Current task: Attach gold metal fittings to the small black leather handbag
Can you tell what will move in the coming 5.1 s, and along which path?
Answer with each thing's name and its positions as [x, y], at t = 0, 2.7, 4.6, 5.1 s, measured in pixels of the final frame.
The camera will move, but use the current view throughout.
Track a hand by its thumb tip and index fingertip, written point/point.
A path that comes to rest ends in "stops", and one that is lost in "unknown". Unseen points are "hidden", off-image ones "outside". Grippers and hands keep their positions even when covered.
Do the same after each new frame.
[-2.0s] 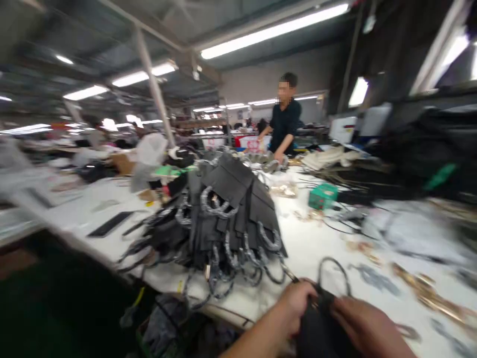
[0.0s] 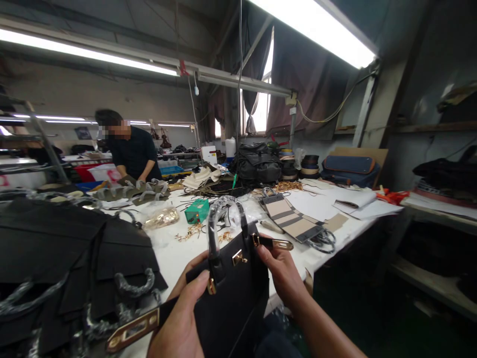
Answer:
black handbag with beige lining: [235, 298] [284, 224] hidden hidden
small black leather handbag: hidden hidden [112, 319] [183, 295]
left hand: [209, 265]/[205, 249] [173, 301]/[169, 304] [35, 347]/[115, 306] [149, 300]/[162, 285]
right hand: [261, 247]/[255, 234] [281, 222]/[280, 217] unknown

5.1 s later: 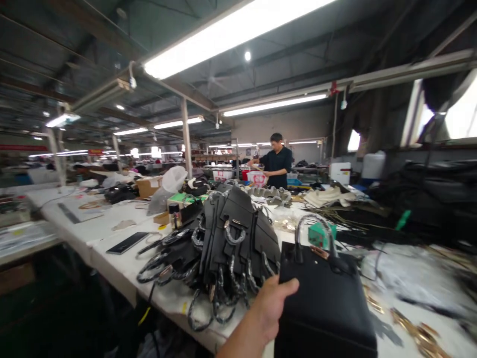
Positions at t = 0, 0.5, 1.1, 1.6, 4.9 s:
small black leather handbag: [324, 306] outside outside outside [339, 347]
left hand: [297, 283]/[303, 279] [324, 346]/[328, 341] [318, 327]/[301, 304] [323, 319]/[313, 317] [306, 307]/[303, 311]

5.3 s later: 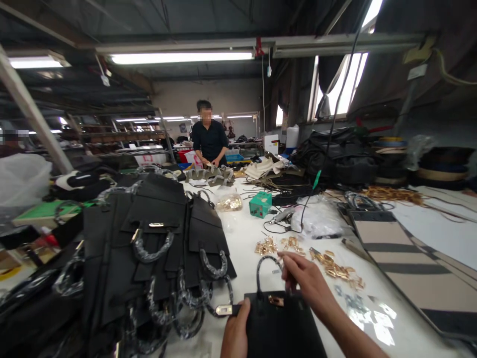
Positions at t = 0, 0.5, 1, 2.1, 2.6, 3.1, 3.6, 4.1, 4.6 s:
small black leather handbag: [282, 328] outside outside hidden hidden [274, 357] outside outside outside
small gold metal fitting: [281, 257] [265, 312] [263, 311] hidden hidden hidden [267, 321] [267, 313] [265, 313]
left hand: [249, 296]/[256, 304] [245, 307]/[253, 306] [244, 309]/[253, 307] unknown
right hand: [284, 257]/[276, 256] [269, 317]/[267, 307] [263, 316]/[265, 317] unknown

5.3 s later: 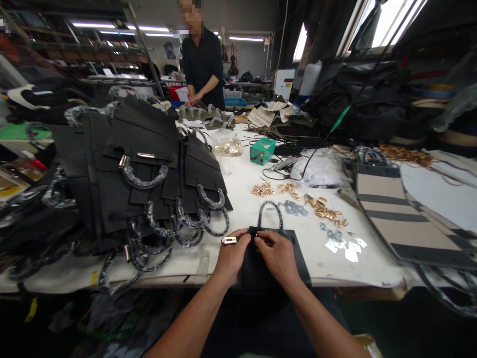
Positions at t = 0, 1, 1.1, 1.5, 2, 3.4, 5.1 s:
small black leather handbag: [267, 266] [258, 248] [269, 265] [274, 264] [272, 260] [257, 274] hidden
small gold metal fitting: [256, 236] [252, 244] [252, 245] [253, 242] [252, 240] hidden hidden
small gold metal fitting: hidden hidden hidden hidden [272, 190] [251, 240] hidden
left hand: [250, 236]/[252, 232] [251, 249]/[253, 247] [250, 245]/[251, 246] [252, 236]/[252, 243] [251, 232]/[251, 240] [257, 243]/[259, 240] unknown

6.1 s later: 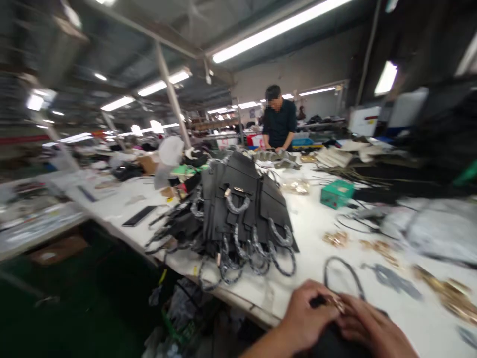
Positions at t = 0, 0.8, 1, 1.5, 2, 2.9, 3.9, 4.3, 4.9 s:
small black leather handbag: [339, 338] [345, 346] [345, 351] [349, 345] [354, 346] [341, 341] [344, 343] stops
small gold metal fitting: [339, 305] [346, 316] [345, 332] [362, 302] [373, 326] [357, 319] [356, 316] [353, 318] [351, 316]
left hand: [340, 313]/[338, 305] [332, 291]/[317, 269] [340, 298]/[330, 282] [331, 293]/[331, 298] [338, 300]/[335, 302] [334, 302]/[335, 304] stops
right hand: [345, 297]/[333, 297] [350, 322]/[346, 316] [350, 338]/[344, 333] [368, 308]/[363, 306] [383, 338]/[374, 333] [367, 326]/[363, 326] [367, 330]/[355, 318] [360, 325]/[351, 317] [356, 323]/[346, 313]

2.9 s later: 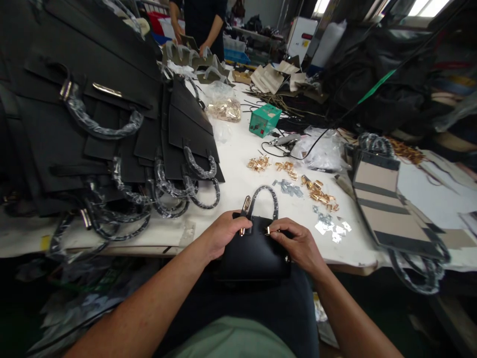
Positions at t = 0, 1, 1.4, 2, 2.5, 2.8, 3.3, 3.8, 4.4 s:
small black leather handbag: [253, 253] [255, 252] [255, 253] [254, 253] [254, 257] [258, 257] [258, 260] [263, 262] [269, 254]
small gold metal fitting: [268, 231] [266, 228] [264, 230] [262, 229] hidden hidden hidden [302, 275] hidden
left hand: [252, 226]/[252, 226] [252, 224]/[250, 225] [251, 224]/[249, 225] [251, 225]/[250, 225] [252, 225]/[249, 226] [252, 225]/[249, 224] [256, 230]/[254, 225] [252, 232]/[250, 218] [262, 218]/[278, 194]
right hand: [273, 234]/[271, 234] [272, 234]/[266, 230] [268, 233]/[263, 231] [265, 233]/[260, 228] [266, 235]/[256, 227] [261, 232]/[259, 232] [278, 236]/[283, 214] [293, 244]/[288, 224] [272, 232]/[272, 225]

